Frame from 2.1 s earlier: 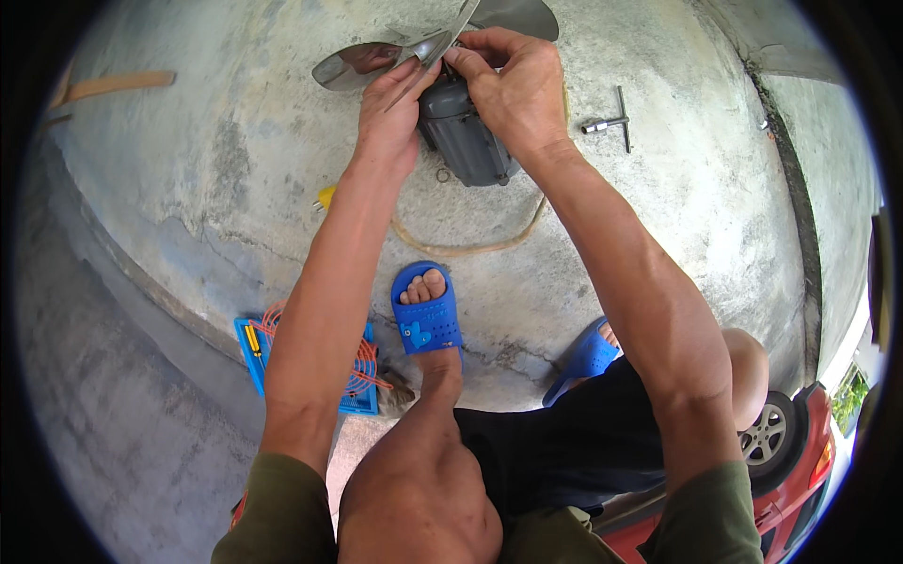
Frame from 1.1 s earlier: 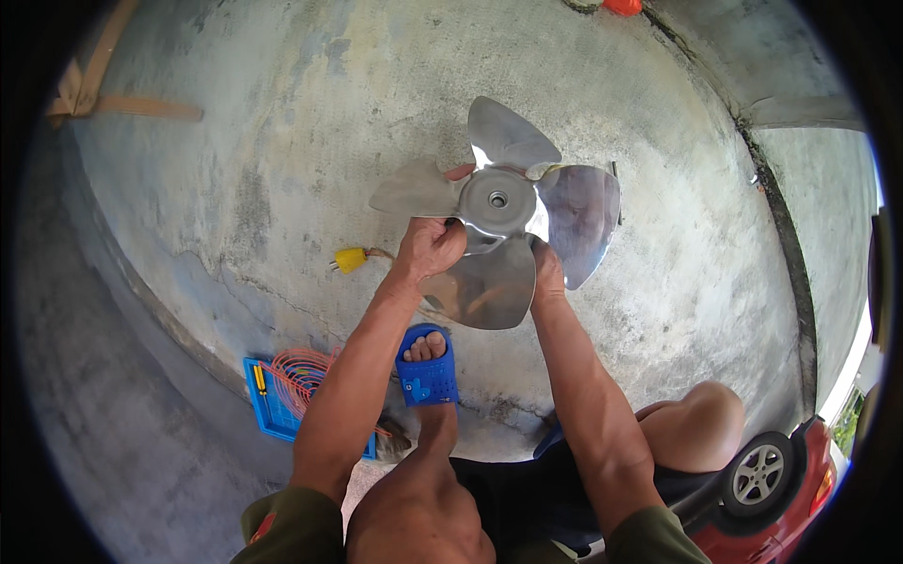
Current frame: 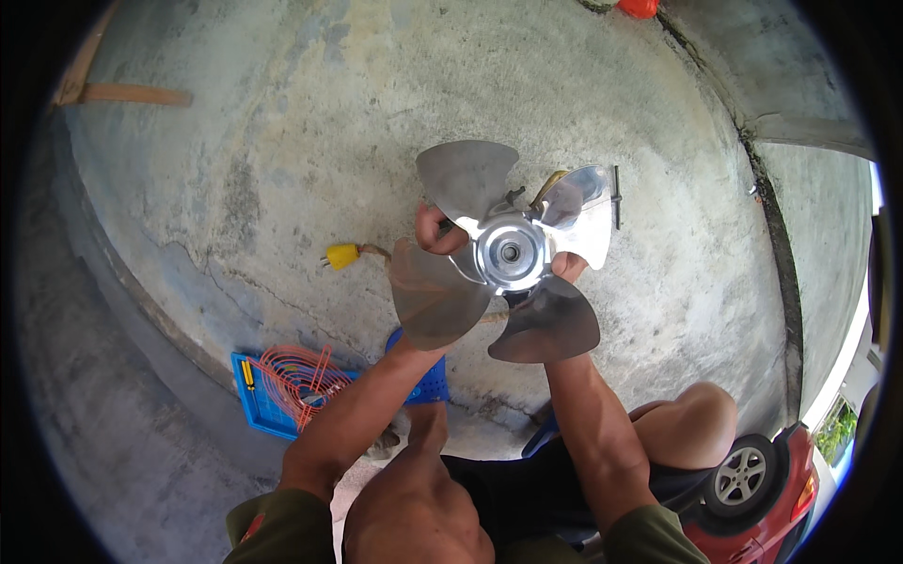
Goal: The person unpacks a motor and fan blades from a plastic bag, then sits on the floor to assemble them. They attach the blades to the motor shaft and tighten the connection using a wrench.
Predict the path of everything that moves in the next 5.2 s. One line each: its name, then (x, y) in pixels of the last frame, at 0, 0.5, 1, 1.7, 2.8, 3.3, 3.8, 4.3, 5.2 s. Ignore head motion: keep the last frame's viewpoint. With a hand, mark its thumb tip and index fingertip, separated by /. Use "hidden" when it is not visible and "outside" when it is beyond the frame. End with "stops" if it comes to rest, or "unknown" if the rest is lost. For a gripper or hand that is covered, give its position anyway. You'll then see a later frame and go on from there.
silver metal fan blade: (509, 252) (493, 268) (520, 308) stops
gray electric motor with cord: (514, 226) (493, 234) (523, 251) (547, 266) stops
left hand: (487, 266)/(482, 236) (400, 275)/(401, 240) (500, 315)/(494, 264) (499, 318)/(491, 291) (499, 328)/(504, 293) (495, 328)/(501, 292) (500, 325)/(495, 297) (500, 321)/(491, 299) (496, 311)/(494, 286)
right hand: (536, 245)/(526, 253) (522, 254)/(515, 261) (548, 213)/(537, 220) (556, 309)/(545, 322) (556, 332)/(558, 328) (555, 331)/(557, 325) (551, 326)/(556, 323) (551, 326)/(558, 322) (538, 329)/(542, 335)

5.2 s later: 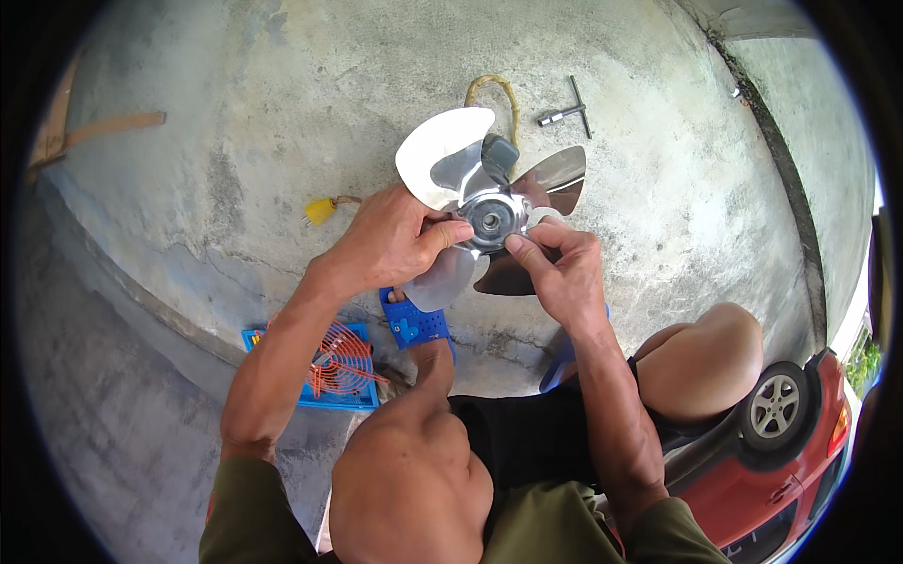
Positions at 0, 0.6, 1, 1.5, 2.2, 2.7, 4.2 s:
silver metal fan blade: (491, 221) (499, 206) (509, 215) (780, 174) (760, 142) (754, 144) (746, 133)
gray electric motor with cord: (492, 166) (492, 166) (492, 166) (492, 166) (461, 159) (439, 128) (424, 133)
left hand: (464, 228)/(460, 205) (466, 217)/(457, 211) (477, 213)/(465, 218) (478, 239)/(445, 156) (482, 192)/(451, 110) (463, 157)/(435, 88) (440, 176)/(434, 89)
right hand: (513, 241)/(520, 247) (512, 235)/(521, 244) (543, 236)/(546, 249) (799, 222)/(788, 210) (779, 192)/(762, 178) (772, 192)/(756, 178) (766, 185)/(748, 171)

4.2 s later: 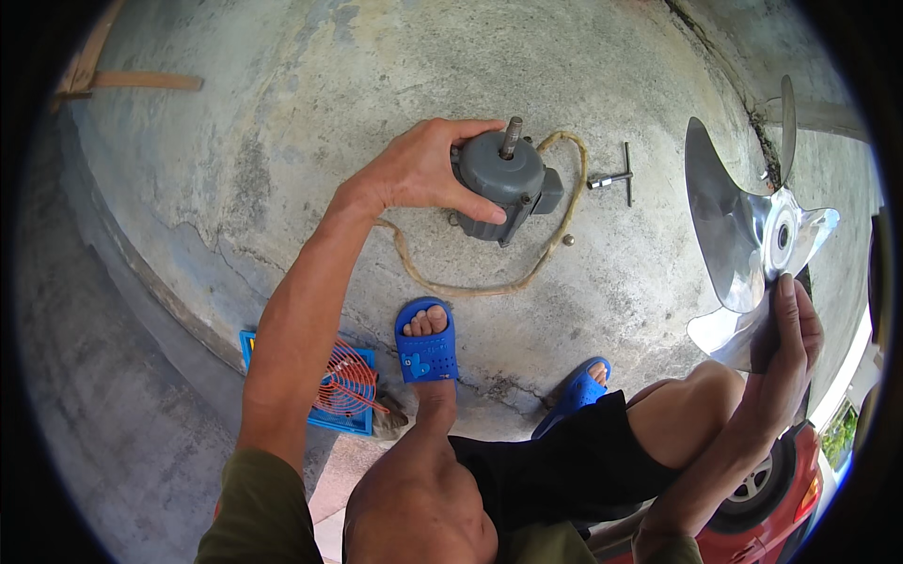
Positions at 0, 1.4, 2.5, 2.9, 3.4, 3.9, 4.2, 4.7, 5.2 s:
silver metal fan blade: (779, 235) (644, 309) (584, 355) (569, 335) (557, 319) (572, 281) (612, 215) (531, 306) (513, 298)
gray electric motor with cord: (499, 183) (528, 225) (496, 233) stops
left hand: (491, 224)/(497, 131) (529, 253)/(533, 185) (456, 277)/(457, 216) (456, 371)/(511, 286) (452, 351)/(498, 297) (351, 205)/(509, 232) (358, 223)/(417, 201) (433, 355)/(440, 246) (486, 329)/(488, 283)
right hand: (786, 285)/(773, 270) (683, 367)/(688, 324) (657, 376)/(636, 365) (646, 316)/(608, 319) (645, 297)/(599, 297) (625, 308)/(623, 254) (652, 220)/(658, 229) (569, 309)/(586, 316) (553, 304)/(564, 309)

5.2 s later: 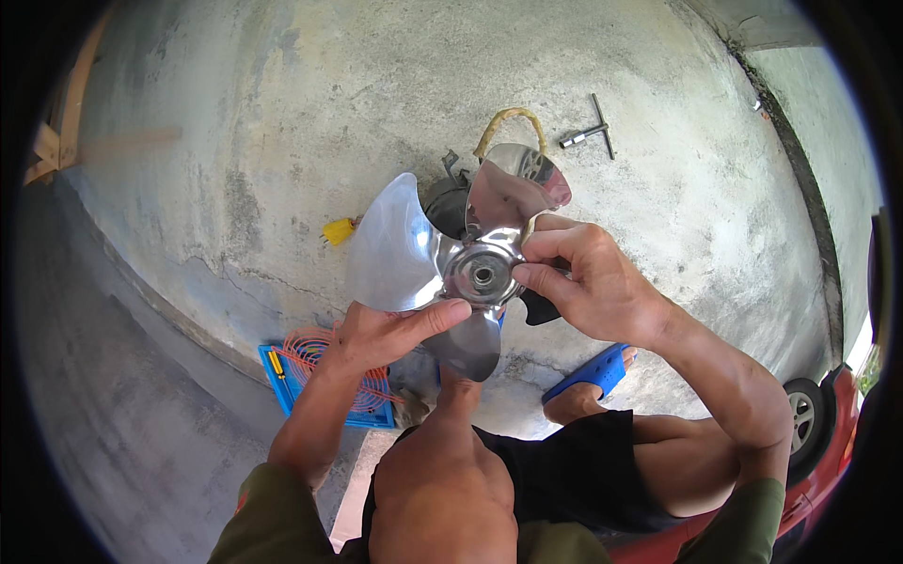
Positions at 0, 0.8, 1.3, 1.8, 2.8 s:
silver metal fan blade: (483, 275) (470, 258) (475, 254) (474, 253) (479, 260)
left hand: (460, 310)/(457, 264) (455, 284)/(448, 244) (461, 276)/(453, 242) (461, 266)/(455, 236) (461, 278)/(461, 231)
right hand: (523, 274)/(539, 278) (512, 251)/(536, 267) (513, 250)/(524, 261) (510, 258)/(526, 268) (511, 267)/(528, 277)

